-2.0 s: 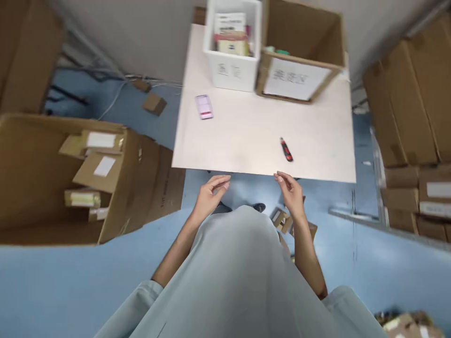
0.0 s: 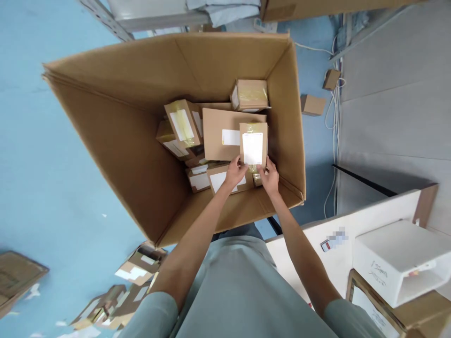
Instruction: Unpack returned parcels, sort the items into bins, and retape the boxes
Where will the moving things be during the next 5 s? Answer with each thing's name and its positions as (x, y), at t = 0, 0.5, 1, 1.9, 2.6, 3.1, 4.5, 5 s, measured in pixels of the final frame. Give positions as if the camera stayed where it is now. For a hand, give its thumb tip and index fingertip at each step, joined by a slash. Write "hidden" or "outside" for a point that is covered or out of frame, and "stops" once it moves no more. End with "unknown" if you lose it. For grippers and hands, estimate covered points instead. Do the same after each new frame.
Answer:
small taped cardboard parcel with white labels: (253, 146) (217, 139) (214, 144) stops
small taped cardboard parcel with white labels: (183, 123) (183, 123) (183, 123) (186, 124) (141, 121) (206, 143) (196, 138) (209, 142)
small taped cardboard parcel with white labels: (171, 142) (171, 142) (171, 142) (171, 142) (171, 142) (171, 142) (172, 140) (181, 144)
left hand: (247, 165)/(247, 157) (212, 164)/(207, 147) (196, 182)/(193, 179) (188, 142)/(188, 138) (147, 183)/(140, 165) (200, 174)/(196, 166) (185, 144)/(172, 136) (188, 156)/(168, 145)
right hand: (258, 164)/(262, 157) (224, 155)/(226, 148) (210, 179)/(211, 177) (195, 139)/(202, 132) (187, 180)/(199, 152) (228, 170)/(232, 155) (180, 170)/(169, 159) (186, 170)/(177, 159)

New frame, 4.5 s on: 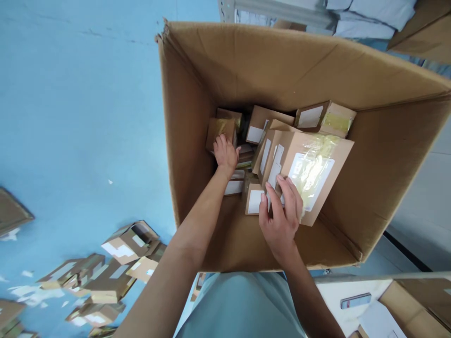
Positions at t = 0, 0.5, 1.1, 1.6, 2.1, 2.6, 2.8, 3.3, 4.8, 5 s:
small taped cardboard parcel with white labels: (311, 174) (315, 179) (316, 184) (309, 180) (302, 176) (296, 172) (296, 172) (296, 172) (304, 187) (322, 215)
small taped cardboard parcel with white labels: (221, 135) (229, 143) (228, 217) (322, 209) (353, 200) outside outside outside outside outside
left hand: (240, 148)/(228, 135) (239, 162)/(222, 143) unknown
right hand: (264, 198)/(261, 184) (271, 200)/(266, 184) (259, 214)/(293, 173) (319, 298)/(375, 215) (370, 276)/(361, 211) outside outside outside (303, 227)/(305, 204) (333, 259)/(327, 226)

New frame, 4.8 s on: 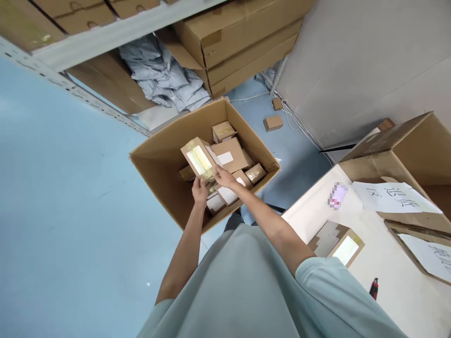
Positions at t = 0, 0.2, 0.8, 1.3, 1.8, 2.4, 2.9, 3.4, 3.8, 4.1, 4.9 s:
small taped cardboard parcel with white labels: (212, 165) (212, 165) (212, 165) (212, 165) (212, 165) (212, 165) (208, 163) (218, 157) (323, 200) (341, 239) (345, 241)
small taped cardboard parcel with white labels: (199, 160) (209, 161) (395, 225) (380, 275) (369, 272) (369, 272) (369, 272) (369, 272) (369, 272) (369, 272) (372, 275)
small taped cardboard parcel with white labels: (338, 246) (338, 246) (338, 246) (338, 246) (338, 246) (338, 246) (338, 246) (338, 246) (338, 246) (338, 246) (356, 256)
left hand: (204, 173)/(205, 174) (206, 175)/(206, 172) (375, 243)/(361, 225) (366, 280)/(363, 277) (340, 249)/(333, 239) (219, 197)/(215, 193) unknown
right hand: (205, 170)/(208, 165) (218, 169)/(218, 163) (399, 274)/(403, 256) (395, 311)/(375, 290) (359, 261)/(354, 249) (242, 193)/(241, 187) (216, 174)/(220, 169) (228, 168)/(229, 157) (330, 231)/(326, 215) (343, 266)/(336, 252) (370, 292)/(369, 286)

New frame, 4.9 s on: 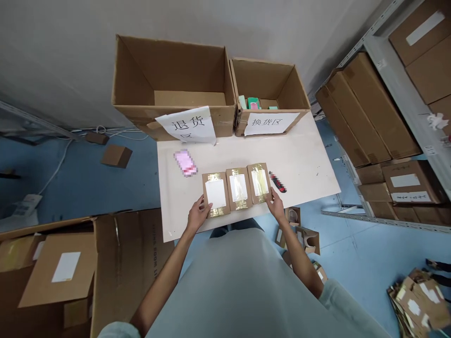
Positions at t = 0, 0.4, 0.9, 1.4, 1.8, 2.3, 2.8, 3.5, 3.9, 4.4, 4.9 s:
small taped cardboard parcel with white labels: (216, 193) (240, 179) (252, 173) (252, 173) (252, 173) (252, 173) (254, 172) (251, 153) (241, 176) (231, 197) (238, 204)
small taped cardboard parcel with white labels: (259, 182) (277, 171) (287, 165) (287, 165) (287, 165) (287, 165) (289, 163) (286, 141) stops
small taped cardboard parcel with white labels: (238, 188) (259, 176) (272, 168) (272, 168) (272, 168) (272, 168) (273, 167) (267, 146) stops
large empty open cardboard bin: (175, 88) (175, 88) (175, 88) (174, 85) (185, 87) (208, 90) stops
labeled open cardboard bin holding green packs: (268, 97) (268, 97) (268, 97) (268, 95) (275, 93) (290, 96) stops
white paper sign with handwritten characters: (188, 126) (188, 126) (188, 126) (183, 123) (195, 122) (214, 128) (229, 133) stops
left hand: (212, 203)/(204, 195) (237, 187)/(228, 181) (232, 151)/(221, 140) (210, 116)/(209, 116) (220, 115)/(221, 119) (239, 118)/(240, 121) (254, 173)/(239, 166) (264, 165)/(244, 154) (235, 195)/(228, 174) (222, 213)/(213, 198) (222, 202)/(222, 200)
right hand: (265, 196)/(269, 188) (283, 183)/(286, 176) (286, 143)/(286, 131) (273, 117)/(267, 115) (280, 115)/(275, 114) (295, 120)/(290, 116) (285, 169)/(290, 156) (276, 160)/(280, 145) (258, 183)/(261, 165) (243, 206)/(247, 190) (253, 190)/(252, 192)

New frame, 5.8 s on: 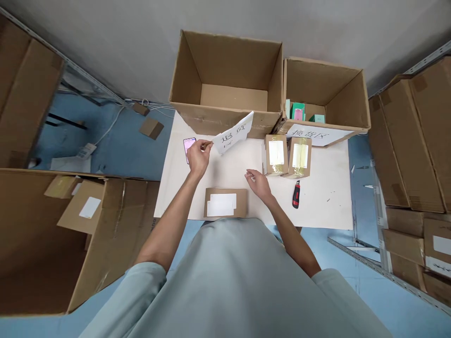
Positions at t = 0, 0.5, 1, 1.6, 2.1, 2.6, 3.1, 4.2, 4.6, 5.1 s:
small taped cardboard parcel with white labels: (225, 203) (225, 203) (225, 203) (225, 203) (225, 203) (225, 205) (220, 201) (232, 200) (221, 200) (195, 202)
white paper sign with handwritten characters: (233, 134) (227, 127) (223, 123) (225, 125) stops
left hand: (211, 144)/(211, 145) (196, 118)/(195, 119) (195, 111)/(195, 113) (208, 112)/(211, 109) (198, 145)/(197, 135) (211, 223)/(209, 206) (199, 197)/(201, 191) (222, 214)/(228, 205) (206, 199)/(204, 203) (184, 201)/(185, 207)
right hand: (245, 174)/(243, 171) (240, 142)/(238, 139) (234, 109)/(237, 113) (234, 110)/(236, 113) (240, 155)/(244, 142) (238, 220)/(243, 204) (244, 197)/(245, 199) (260, 202)/(261, 202) (245, 199)/(248, 200) (202, 205)/(205, 207)

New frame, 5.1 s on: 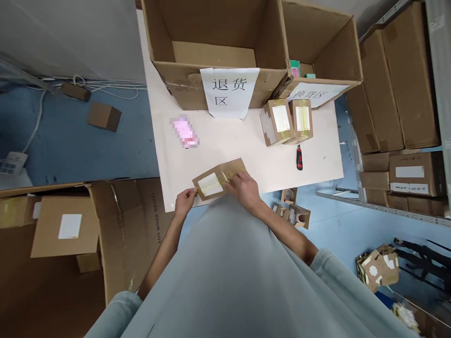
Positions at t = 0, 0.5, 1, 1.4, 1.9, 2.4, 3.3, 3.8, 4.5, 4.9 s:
small taped cardboard parcel with white labels: (219, 179) (238, 177) (240, 180) (254, 173) (266, 172) (266, 172) (243, 174) (233, 175) (230, 178) (230, 179)
small taped cardboard parcel with white labels: (302, 120) (302, 120) (302, 120) (302, 120) (302, 120) (283, 119) stops
small taped cardboard parcel with white labels: (278, 121) (278, 121) (278, 121) (278, 121) (277, 120) (261, 120) stops
red and black utility knife: (299, 158) (299, 158) (299, 158) (299, 158) (299, 158) (299, 158) (269, 168) (247, 171) (232, 179) (231, 179)
left hand: (198, 185)/(198, 192) (224, 187)/(224, 193) (217, 186)/(218, 189) (234, 167)/(221, 160) (276, 133)/(266, 130) (259, 134)/(249, 132) (222, 175)/(219, 171) (221, 182)/(220, 175) stops
right hand: (225, 182)/(228, 184) (260, 171)/(260, 171) (260, 182)/(258, 183) (288, 153)/(289, 149) (300, 134)/(298, 131) (283, 139)/(283, 132) (265, 167)/(264, 168) (245, 171)/(243, 168) (231, 181)/(232, 176) (232, 181)/(231, 177)

